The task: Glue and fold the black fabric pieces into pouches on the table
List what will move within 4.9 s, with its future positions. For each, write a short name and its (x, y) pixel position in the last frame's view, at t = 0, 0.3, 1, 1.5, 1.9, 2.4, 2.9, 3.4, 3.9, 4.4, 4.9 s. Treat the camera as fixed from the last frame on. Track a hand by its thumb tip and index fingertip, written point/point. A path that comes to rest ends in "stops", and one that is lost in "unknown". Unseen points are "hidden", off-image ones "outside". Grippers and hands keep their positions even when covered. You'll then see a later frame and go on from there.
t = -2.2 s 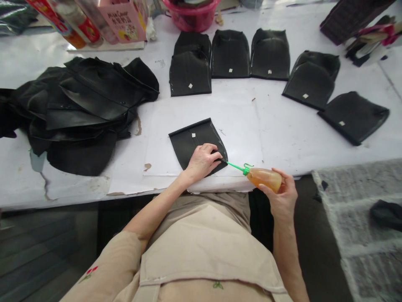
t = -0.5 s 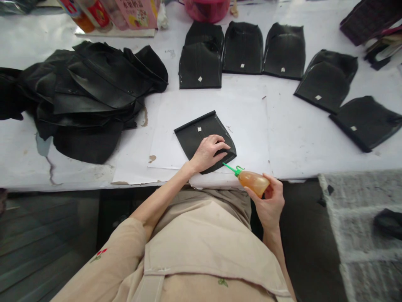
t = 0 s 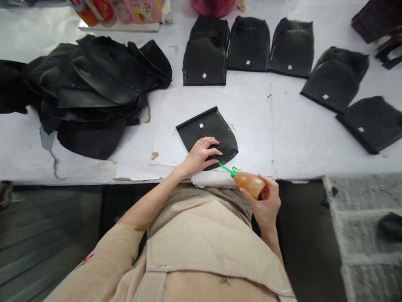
amber glue bottle with green nozzle: (249, 184) (247, 184) (236, 182) (241, 186) (281, 186) (277, 186) (273, 195) (262, 195) (266, 195) (263, 196) (252, 197)
black fabric piece with white sticker: (207, 138) (208, 138) (207, 138) (208, 138) (209, 141) (214, 146) (215, 148) stops
left hand: (218, 161)/(221, 156) (217, 159)/(221, 156) (214, 155)/(219, 154) (215, 155)/(219, 154) (227, 151)/(226, 145) (233, 169)/(230, 150) (232, 172)/(232, 151) (232, 172)/(232, 150) (233, 169)/(233, 148) (231, 164)/(233, 148) (230, 161)/(233, 147)
right hand: (241, 189)/(259, 176) (239, 190)/(257, 177) (227, 187)/(244, 174) (237, 191)/(249, 178) (291, 191)/(284, 179) (277, 188)/(286, 181) (262, 196)/(288, 191) (250, 196)/(274, 190) (253, 195)/(278, 191) (251, 197)/(275, 192) (241, 200)/(264, 192)

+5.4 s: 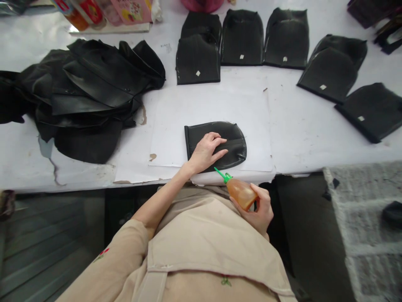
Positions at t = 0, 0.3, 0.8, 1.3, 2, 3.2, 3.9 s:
amber glue bottle with green nozzle: (241, 193) (234, 191) (221, 189) (253, 181) (305, 158) hidden (317, 151)
black fabric piece with white sticker: (215, 146) (215, 146) (216, 146) (214, 147) (224, 144) (223, 138) (273, 3)
left hand: (225, 150)/(226, 143) (199, 145)/(201, 141) (191, 150)/(187, 148) (189, 148)/(184, 151) (203, 145)/(203, 139) (206, 139)/(206, 124) (258, 15)/(251, 11)
right hand: (231, 197)/(252, 186) (224, 197)/(243, 183) (214, 197)/(228, 179) (266, 180)/(252, 169) (306, 161)/(309, 153) unknown

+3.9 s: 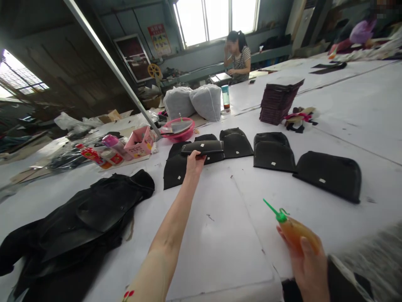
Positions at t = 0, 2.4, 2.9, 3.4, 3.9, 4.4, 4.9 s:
black fabric piece with white sticker: (203, 150) (201, 167) (206, 164) stops
black fabric piece with white sticker: hidden (95, 206) (95, 206) (95, 206) (95, 206) (93, 207) (87, 215)
left hand: (200, 153)/(196, 152) (196, 199)/(195, 195) (206, 177)/(203, 176) (207, 184)/(204, 184) (146, 208)/(147, 202) (131, 203)/(130, 203) (93, 210)/(96, 206)
right hand: (301, 234)/(300, 227) (290, 232)/(296, 228) (293, 233)/(297, 227) unknown

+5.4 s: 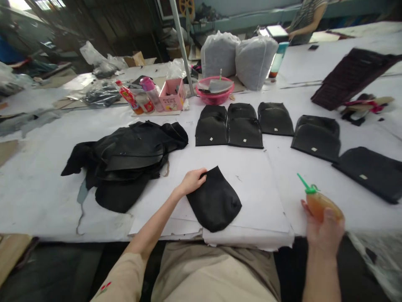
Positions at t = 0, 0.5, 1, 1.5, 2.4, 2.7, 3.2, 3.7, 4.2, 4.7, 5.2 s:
amber glue bottle with green nozzle: (322, 206) (323, 205) (322, 206) (323, 207) (323, 208) (324, 208) (323, 208) (325, 207) (307, 206) (266, 185) (260, 183)
black fabric piece with white sticker: (214, 199) (217, 200) (216, 202) (217, 202) (211, 193) (212, 193) (211, 191) (230, 213) (223, 200) (221, 198) (221, 197)
left hand: (206, 175)/(208, 175) (220, 222)/(220, 210) (213, 210)/(218, 213) (216, 218)/(220, 217) (178, 150)/(178, 149) (207, 187)/(209, 185) (203, 178)/(204, 181) (216, 172)/(215, 175) (229, 186)/(229, 179) (233, 193)/(232, 178) (233, 193)/(232, 178)
right hand: (328, 207)/(329, 204) (327, 207)/(328, 204) (328, 207)/(329, 205) (329, 208)/(330, 206) (328, 208)/(331, 206) (327, 208)/(330, 205) (329, 208)/(331, 205) (331, 209)/(332, 207) (309, 205)/(314, 203) (258, 189)/(272, 178) (253, 188)/(263, 175)

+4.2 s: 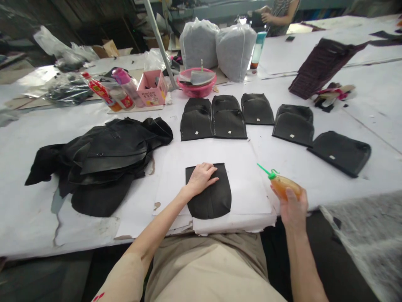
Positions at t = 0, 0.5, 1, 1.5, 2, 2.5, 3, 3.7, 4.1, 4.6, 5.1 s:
amber glue bottle with green nozzle: (285, 187) (249, 173) (244, 171) (243, 170) (243, 170) (246, 177) (249, 184) (253, 195) (255, 201) (257, 207) (260, 217)
left hand: (216, 177)/(216, 170) (220, 184)/(218, 169) (220, 183)/(219, 169) (220, 184)/(218, 169) (219, 183)/(218, 169) (219, 183)/(218, 169) (219, 183)/(218, 169) (219, 183)/(218, 169) (217, 183)/(217, 171) (224, 209)/(226, 204) (224, 208)/(225, 204)
right hand: (286, 186)/(292, 184) (242, 177)/(255, 165) (238, 176)/(246, 163) (237, 175)/(244, 161) (237, 175)/(245, 162) (239, 182)/(248, 168) (242, 189)/(251, 175) (246, 200)/(256, 185) (248, 206)/(259, 191) (250, 212)/(262, 197) (252, 222)/(265, 207)

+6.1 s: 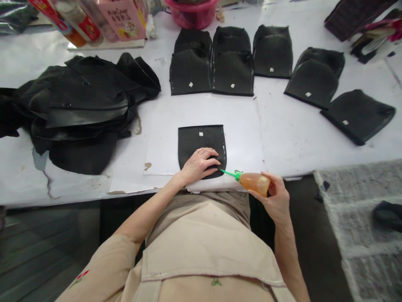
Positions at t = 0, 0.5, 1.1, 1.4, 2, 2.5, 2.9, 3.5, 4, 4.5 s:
amber glue bottle with green nozzle: (255, 184) (270, 185) (259, 183) (258, 184) (256, 186) (251, 188) (245, 190) (234, 193) (237, 190) (233, 191)
left hand: (216, 169)/(219, 165) (224, 158)/(223, 155) (224, 158)/(223, 154) (224, 157)/(223, 154) (224, 155)/(224, 152) (222, 157)/(223, 151) (209, 168)/(212, 159) (209, 167)/(212, 159) stops
right hand: (247, 190)/(260, 174) (259, 187)/(281, 176) (249, 188)/(269, 177) (248, 188)/(268, 178) (246, 190)/(265, 178) (242, 194)/(259, 180) (237, 196)/(253, 182) (227, 200)/(241, 185) (230, 196)/(245, 181) (227, 198)/(241, 182)

